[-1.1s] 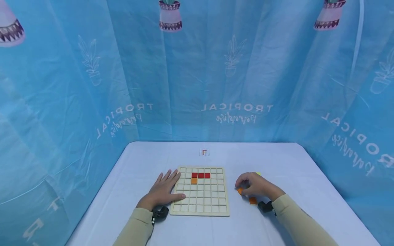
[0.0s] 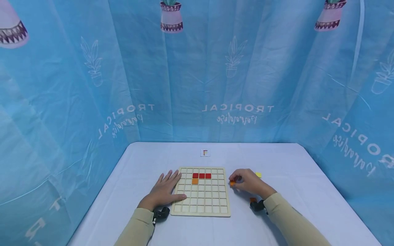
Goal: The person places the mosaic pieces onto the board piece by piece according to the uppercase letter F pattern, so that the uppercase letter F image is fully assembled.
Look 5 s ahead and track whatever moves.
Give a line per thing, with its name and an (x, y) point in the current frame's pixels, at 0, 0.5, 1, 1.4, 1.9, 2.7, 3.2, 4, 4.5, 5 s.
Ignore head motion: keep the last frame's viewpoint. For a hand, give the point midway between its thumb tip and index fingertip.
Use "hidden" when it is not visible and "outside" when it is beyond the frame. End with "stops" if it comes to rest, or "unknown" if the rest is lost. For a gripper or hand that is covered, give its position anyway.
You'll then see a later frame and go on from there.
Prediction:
orange square tile: (232, 184) (217, 183) (199, 186) (194, 188) stops
orange square tile: hidden hidden (251, 189) (251, 189) (251, 189) (251, 189) (251, 188) (251, 188) (248, 187) (237, 184)
right hand: (226, 182) (211, 182) (194, 186) (188, 187) (189, 187) (195, 183) (223, 176) (244, 188) (242, 187) (232, 183)

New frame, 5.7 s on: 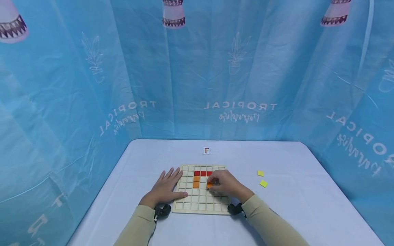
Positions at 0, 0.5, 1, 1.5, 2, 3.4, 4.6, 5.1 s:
orange square tile: (209, 185) (196, 191) stops
orange square tile: (255, 199) (255, 199) (255, 199) (255, 199) (255, 199) (247, 196) (198, 196) (195, 198)
right hand: (204, 186) (191, 191) (189, 192) (197, 188) (225, 186) (239, 196) (190, 198) (187, 199)

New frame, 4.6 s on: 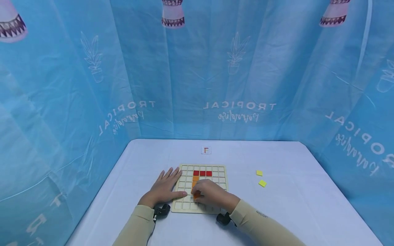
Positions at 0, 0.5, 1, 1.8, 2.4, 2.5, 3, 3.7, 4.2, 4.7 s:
yellow square tile: (259, 173) (259, 173) (259, 173) (259, 173) (259, 173) (260, 173) (259, 172) (240, 166) (222, 169) (206, 180)
right hand: (189, 198) (186, 199) (186, 198) (218, 174) (250, 172) (251, 173) (251, 172) (234, 167) (215, 170) (200, 180)

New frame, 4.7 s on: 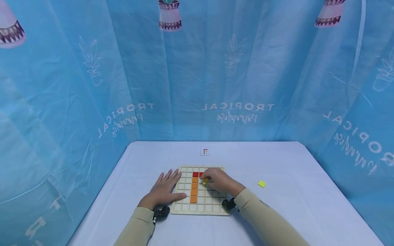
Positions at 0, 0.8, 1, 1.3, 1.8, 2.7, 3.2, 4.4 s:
yellow square tile: (262, 184) (262, 184) (262, 184) (262, 184) (262, 184) (262, 182) (251, 181) (207, 186)
right hand: (199, 181) (194, 185) (195, 185) (196, 185) (222, 173) (256, 183) (245, 181) (202, 186)

